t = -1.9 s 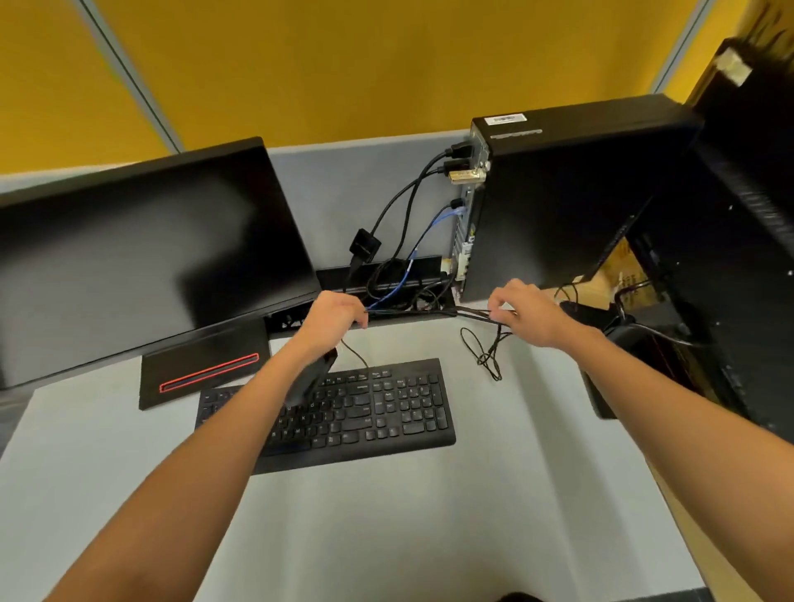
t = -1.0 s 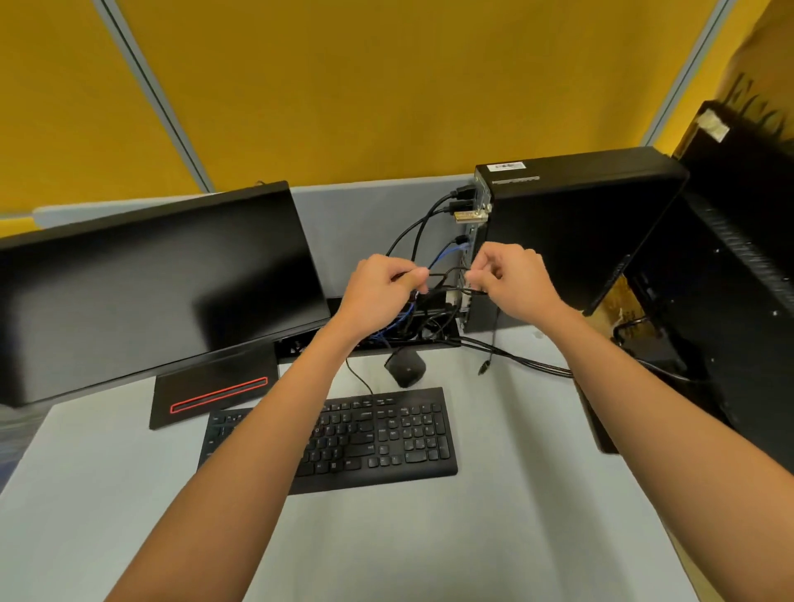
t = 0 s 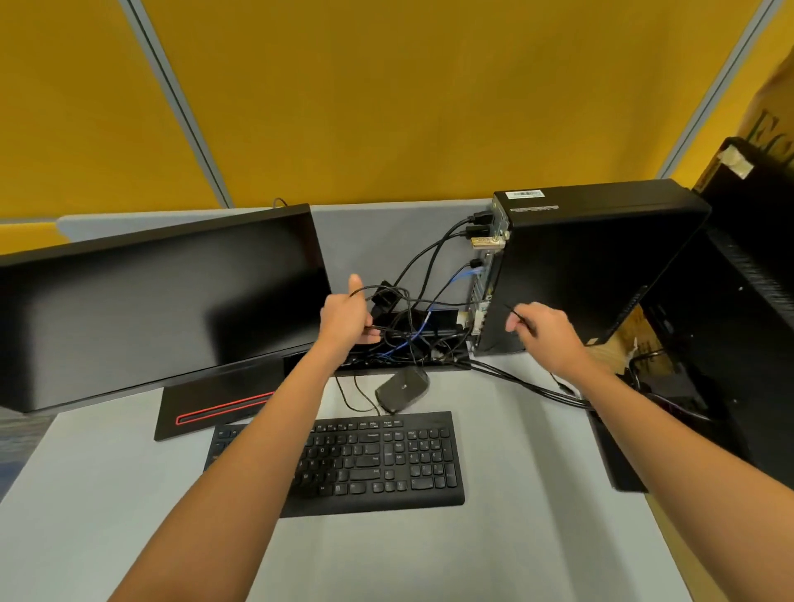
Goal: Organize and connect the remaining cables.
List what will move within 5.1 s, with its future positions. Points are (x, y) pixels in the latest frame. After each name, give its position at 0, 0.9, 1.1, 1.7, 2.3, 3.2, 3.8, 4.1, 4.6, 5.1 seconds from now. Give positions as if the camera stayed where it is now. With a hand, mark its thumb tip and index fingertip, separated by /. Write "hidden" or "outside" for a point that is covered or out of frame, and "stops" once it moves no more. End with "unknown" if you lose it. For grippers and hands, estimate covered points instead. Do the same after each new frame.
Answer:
black computer mouse: (402, 390) (384, 393) (405, 393) (406, 389) (402, 399) (411, 396) (414, 386) (417, 394) (417, 385) (414, 382)
thin black USB mouse cable: (416, 302) (412, 273) (431, 299) (421, 254) (456, 302) (454, 249) (459, 247) (449, 260) (477, 305) (449, 310)
left hand: (351, 273)/(367, 312) (368, 252)/(409, 292) (397, 274)/(410, 287) (434, 287)/(419, 278) (343, 337)/(345, 338) (447, 249)/(450, 219) (388, 341)/(400, 320) (416, 284)/(410, 258) (384, 360)/(386, 383) (290, 417)/(299, 424)
right hand: (516, 325)/(511, 330) (475, 337)/(491, 312) (461, 273)/(479, 265) (438, 273)/(445, 265) (538, 255)/(528, 255) (471, 228)/(468, 236) (541, 189)/(517, 188) (475, 249)/(466, 262) (563, 226)/(546, 230) (605, 230)/(582, 226)

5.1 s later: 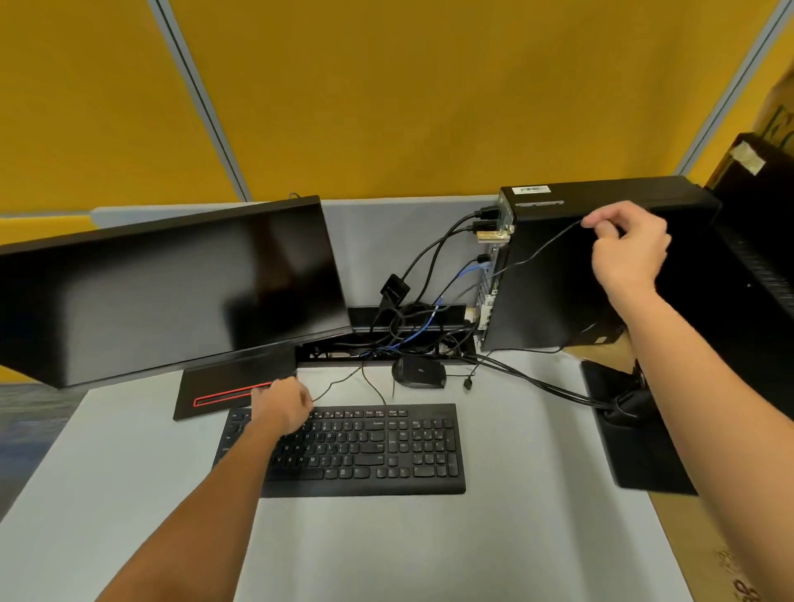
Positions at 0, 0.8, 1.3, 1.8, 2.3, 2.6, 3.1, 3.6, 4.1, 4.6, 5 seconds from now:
black computer mouse: (419, 372) (409, 375) (398, 372) (396, 371) (405, 371) (405, 370) hidden hidden hidden hidden (481, 449)
thin black USB mouse cable: (453, 302) (446, 272) (412, 315) (446, 271) (449, 265) (433, 289) hidden hidden hidden hidden (423, 249)
left hand: (299, 401)/(308, 408) (378, 317)/(387, 342) (421, 299)/(417, 320) (378, 324)/(377, 346) (335, 366)/(348, 361) (402, 295)/(417, 295) unknown
right hand: (608, 225)/(586, 220) (539, 217)/(519, 226) (412, 311)/(407, 306) (527, 203)/(523, 219) (569, 168)/(551, 185) (457, 252)/(464, 273) unknown

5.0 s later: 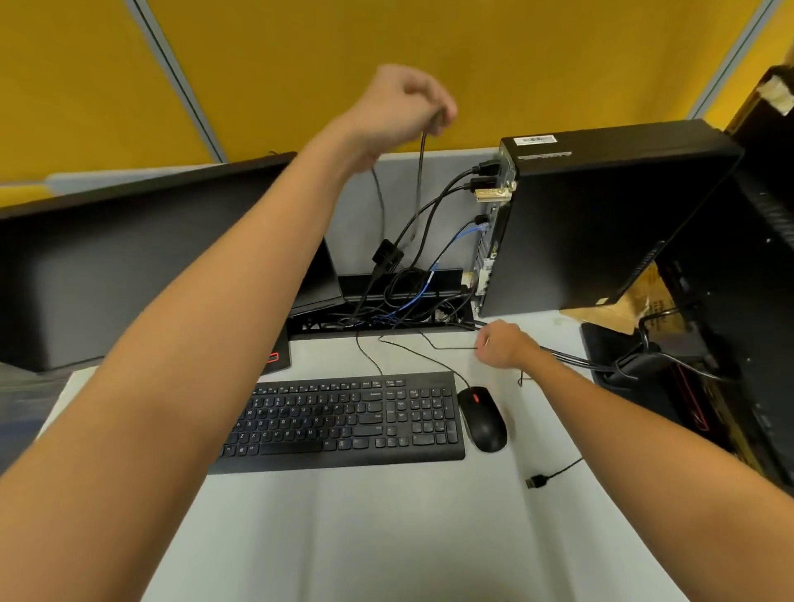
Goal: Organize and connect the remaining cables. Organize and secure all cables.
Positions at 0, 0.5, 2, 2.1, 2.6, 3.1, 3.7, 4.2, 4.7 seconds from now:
thin black USB mouse cable: (417, 211) (419, 269) (428, 245) (425, 260) (445, 281) (415, 273) (391, 286) (408, 275) (449, 282)
left hand: (425, 122)/(448, 126) (417, 249)/(415, 256) (418, 228)/(461, 241) (424, 229)/(448, 226) (441, 262)/(467, 294) (418, 230)/(425, 230) (387, 293)/(382, 291) (407, 289)/(400, 308) (450, 286)/(420, 323)
right hand: (483, 351)/(479, 357) (464, 246)/(465, 221) (473, 248)/(475, 275) (462, 288)/(461, 308) (455, 259)/(460, 273) (440, 319)/(429, 322) (552, 222)/(533, 232) (446, 249)/(427, 262) (474, 261)/(447, 260)

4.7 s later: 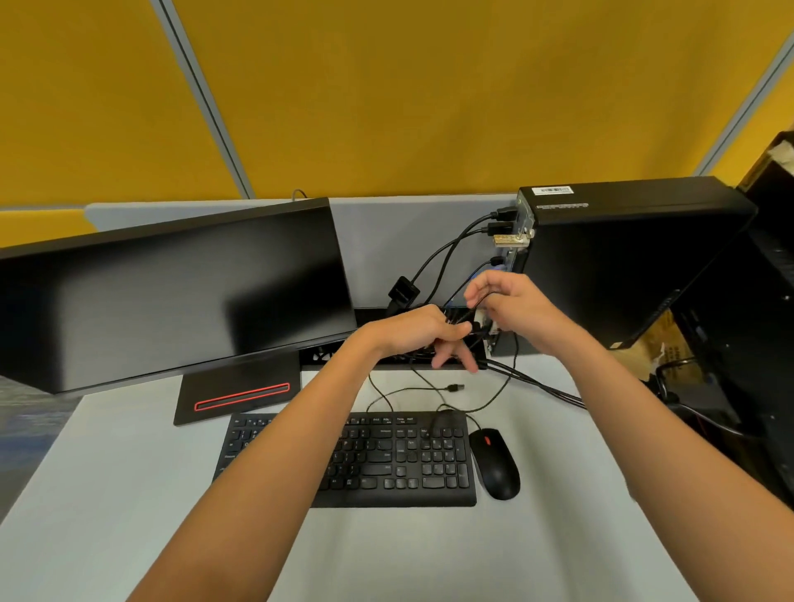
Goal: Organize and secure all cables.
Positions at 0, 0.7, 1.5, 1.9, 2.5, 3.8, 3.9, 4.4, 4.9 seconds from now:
black computer mouse: (494, 463) (494, 463) (494, 463) (508, 471) (497, 466) stops
thin black USB mouse cable: (466, 325) (440, 343) (421, 302) (440, 317) (372, 210) (446, 324) (449, 319) (417, 328) (446, 322)
left hand: (469, 329)/(438, 366) (439, 314)/(445, 345) (425, 253)/(451, 276) (433, 295)/(437, 334) (393, 189)/(387, 227) (454, 339)/(454, 355) (468, 322)/(472, 345) (419, 301)/(430, 307) (450, 299)/(486, 333)
right hand: (492, 304)/(466, 303) (437, 360)/(435, 359) (455, 333)/(450, 353) (499, 235)/(482, 251) (533, 397)/(533, 419) (462, 303)/(457, 311) (472, 292)/(475, 307) (440, 375)/(451, 391) (476, 324)/(468, 351)

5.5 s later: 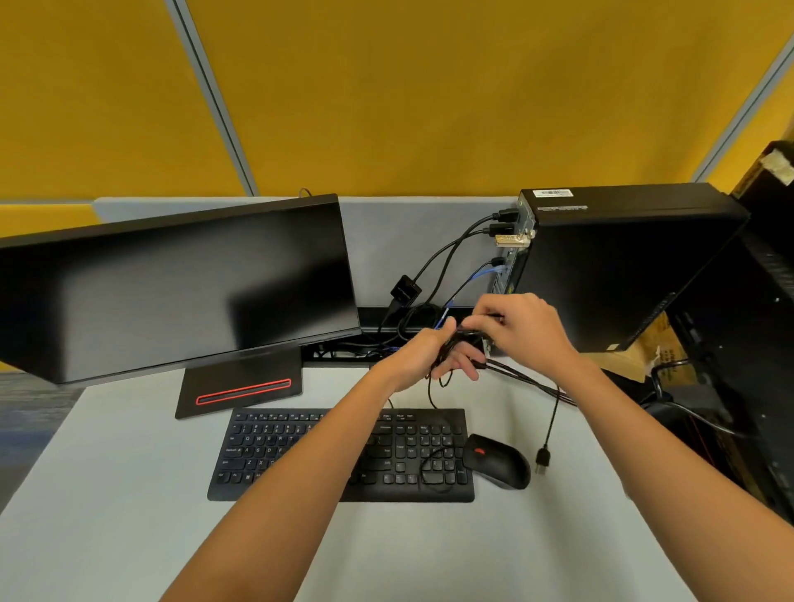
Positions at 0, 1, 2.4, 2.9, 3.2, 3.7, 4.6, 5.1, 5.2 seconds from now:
thin black USB mouse cable: (457, 341) (451, 330) (425, 313) (451, 328) (455, 332) (455, 319) (461, 320) (450, 311) (451, 310)
left hand: (454, 321)/(479, 364) (441, 307)/(471, 343) (421, 289)/(433, 310) (467, 331)/(462, 343) (466, 335)/(457, 347) (457, 303)/(459, 331) (460, 321)/(467, 334) (457, 316)/(453, 296) (454, 312)/(462, 310)
right hand: (467, 315)/(476, 326) (478, 305)/(479, 322) (480, 294)/(477, 294) (453, 332)/(451, 320) (472, 297)/(476, 299) (465, 312)/(457, 316) (466, 329)/(477, 313) (464, 326)/(459, 327) (462, 322)/(455, 323)

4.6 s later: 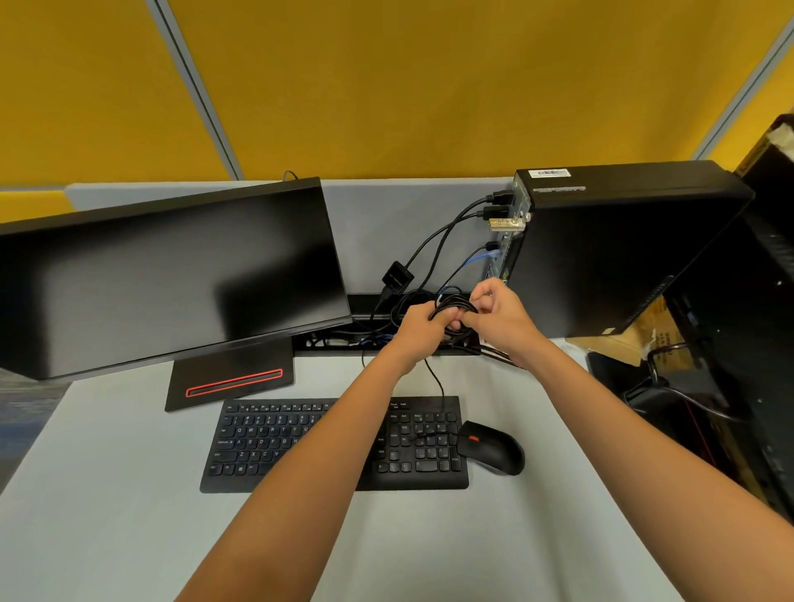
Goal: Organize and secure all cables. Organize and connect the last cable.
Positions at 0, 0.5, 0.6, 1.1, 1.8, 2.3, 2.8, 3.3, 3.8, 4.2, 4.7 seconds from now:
thin black USB mouse cable: (454, 308) (442, 299) (443, 298) (466, 303) (461, 307) (449, 301) (440, 303) (420, 301) (420, 315) (430, 313) (425, 301)
left hand: (453, 309)/(460, 323) (450, 304)/(446, 283) (447, 300)/(455, 297) (460, 303)/(467, 310) (456, 306)/(462, 316) (452, 307)/(456, 306) (443, 308)/(435, 284) (398, 303)/(407, 301) (396, 319)/(410, 305) (417, 312)/(427, 306) (422, 300)/(425, 293)
right hand: (460, 317)/(470, 301) (457, 314)/(452, 315) (455, 310)/(448, 311) (468, 309)/(480, 285) (464, 316)/(471, 297) (467, 306)/(465, 306) (457, 312)/(457, 326) (480, 276)/(479, 290) (441, 320)/(440, 312) (423, 323)/(435, 300) (439, 297)/(438, 302)

